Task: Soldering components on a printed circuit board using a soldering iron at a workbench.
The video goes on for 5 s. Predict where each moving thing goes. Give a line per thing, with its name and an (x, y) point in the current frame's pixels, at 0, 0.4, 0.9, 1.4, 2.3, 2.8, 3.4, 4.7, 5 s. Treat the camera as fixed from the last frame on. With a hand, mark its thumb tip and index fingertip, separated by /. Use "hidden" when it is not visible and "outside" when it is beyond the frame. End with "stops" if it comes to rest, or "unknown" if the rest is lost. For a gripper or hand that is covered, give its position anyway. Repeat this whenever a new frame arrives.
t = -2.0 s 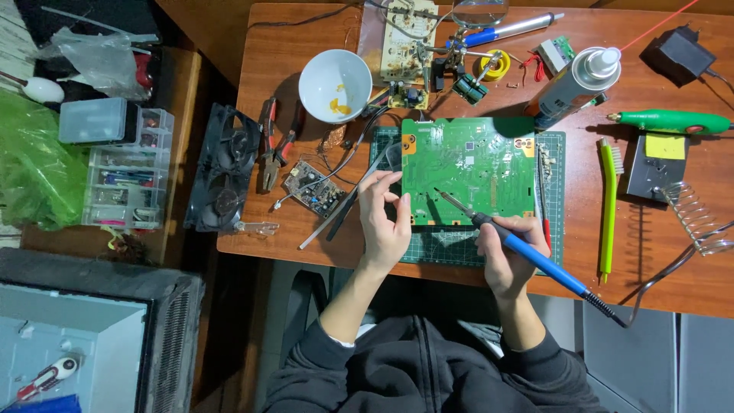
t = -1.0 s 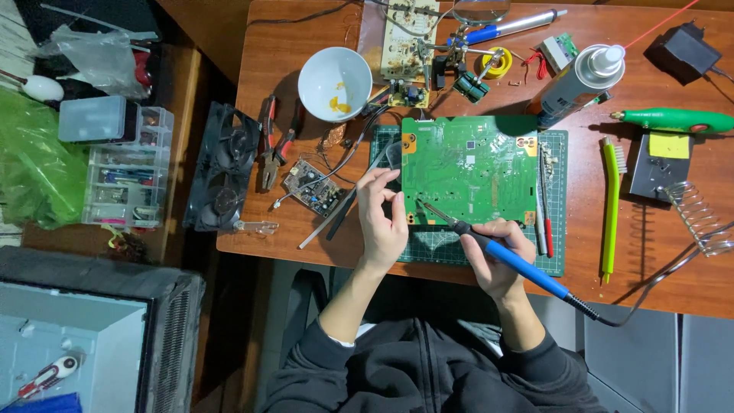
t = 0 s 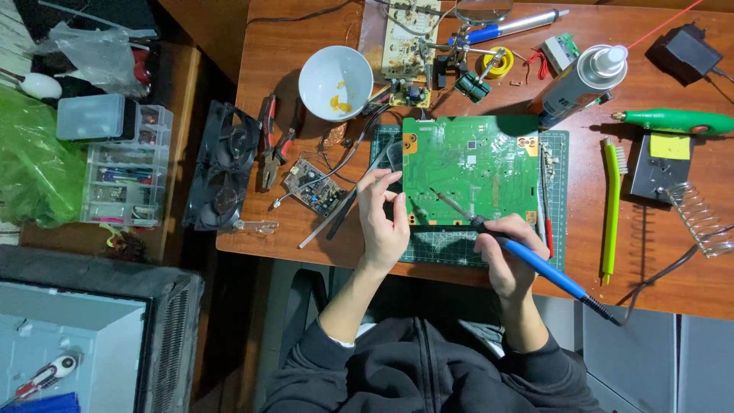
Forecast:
blue soldering iron: (524, 254) (519, 254) (511, 252) (510, 251) (511, 254) (509, 251) (510, 250) (517, 250) (517, 249)
right hand: (481, 232)/(486, 225) (469, 236)/(481, 225) (466, 230)/(477, 224) (467, 228)/(477, 222) (467, 232)/(477, 224) (466, 229)/(475, 222) (465, 229)/(474, 222) (467, 228)/(477, 219) (473, 226)/(482, 218)

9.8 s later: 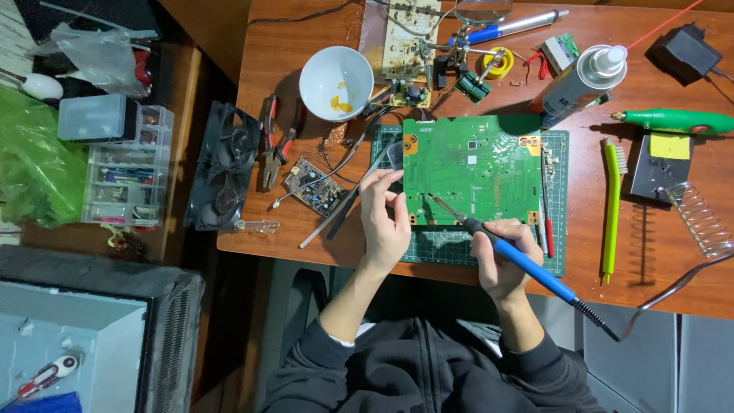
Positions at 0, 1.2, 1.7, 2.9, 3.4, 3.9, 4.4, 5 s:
blue soldering iron: (515, 256) (514, 256) (515, 255) (513, 254) (511, 252) (513, 253) (522, 257) (538, 259)
right hand: (478, 231)/(486, 228) (477, 229)/(484, 227) (479, 230)/(487, 228) (480, 228)/(487, 226) (479, 228)/(486, 226) (483, 227)/(488, 225) (491, 230)/(496, 229) (505, 233)/(510, 231)

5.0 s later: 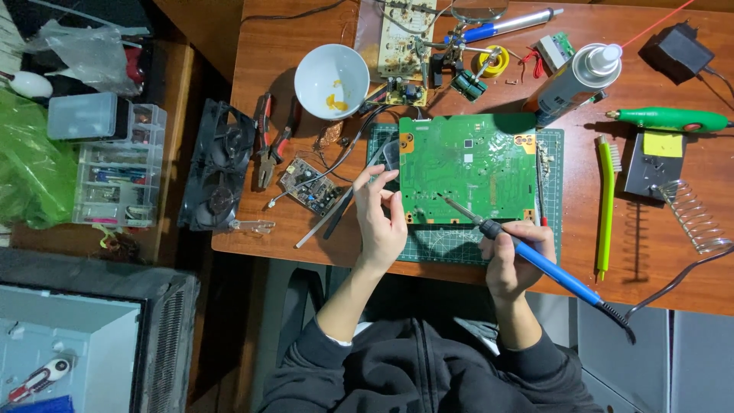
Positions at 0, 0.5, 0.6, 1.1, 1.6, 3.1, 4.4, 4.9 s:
blue soldering iron: (533, 257) (543, 257) (541, 258) (523, 261) (516, 259) (519, 261) (521, 253) (524, 255)
left hand: (395, 192)/(396, 173) (390, 195)/(395, 175) (384, 205)/(399, 186) (388, 210)/(410, 190) (397, 205)/(405, 180) (395, 200)/(411, 183) (398, 200)/(398, 174) (401, 200)/(399, 176)
right hand: (501, 231)/(506, 229) (521, 228)/(526, 227) (518, 230)/(524, 230) (487, 233)/(495, 235) (480, 231)/(488, 233) (484, 232)/(492, 234) (487, 225)/(490, 225) (491, 227)/(494, 227)

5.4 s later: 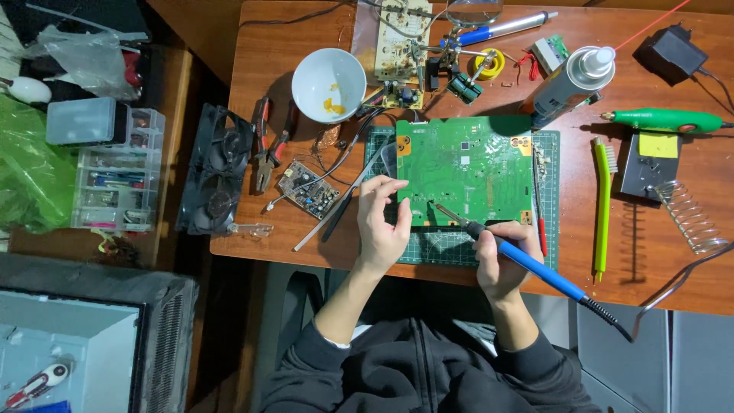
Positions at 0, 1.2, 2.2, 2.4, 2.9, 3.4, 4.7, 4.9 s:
blue soldering iron: (518, 257) (508, 255) (515, 254) (505, 248) stops
left hand: (404, 198)/(405, 183) (390, 193)/(396, 180) stops
right hand: (486, 228)/(490, 230) (474, 229)/(482, 228) (478, 227)/(486, 226) (465, 219)/(474, 223) stops

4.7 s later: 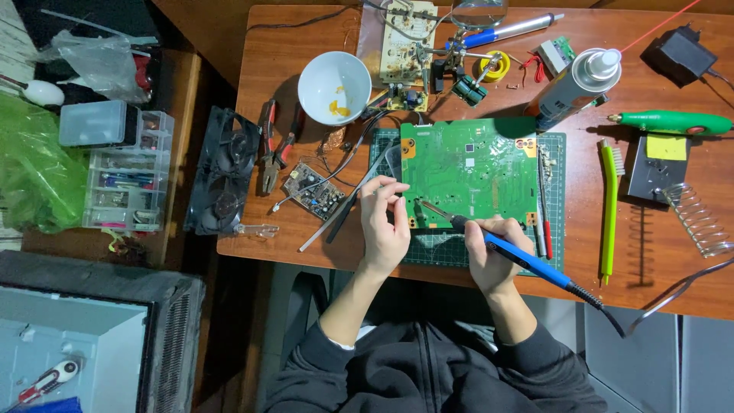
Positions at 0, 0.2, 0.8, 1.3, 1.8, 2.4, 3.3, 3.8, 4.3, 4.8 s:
blue soldering iron: (505, 249) (506, 249) (510, 252) (503, 250) (526, 260) stops
left hand: (398, 197)/(406, 189) (397, 197)/(406, 188) (397, 197)/(406, 188) (398, 198)/(399, 181) (397, 198)/(390, 177) stops
right hand: (467, 220)/(474, 227) (467, 221)/(475, 228) (473, 222)/(480, 226) (466, 223)/(475, 226) (492, 233)/(496, 237) (487, 239)/(490, 245) (483, 249)/(486, 242) (490, 245)/(493, 238) (489, 246)/(493, 236) (484, 245)/(489, 237)

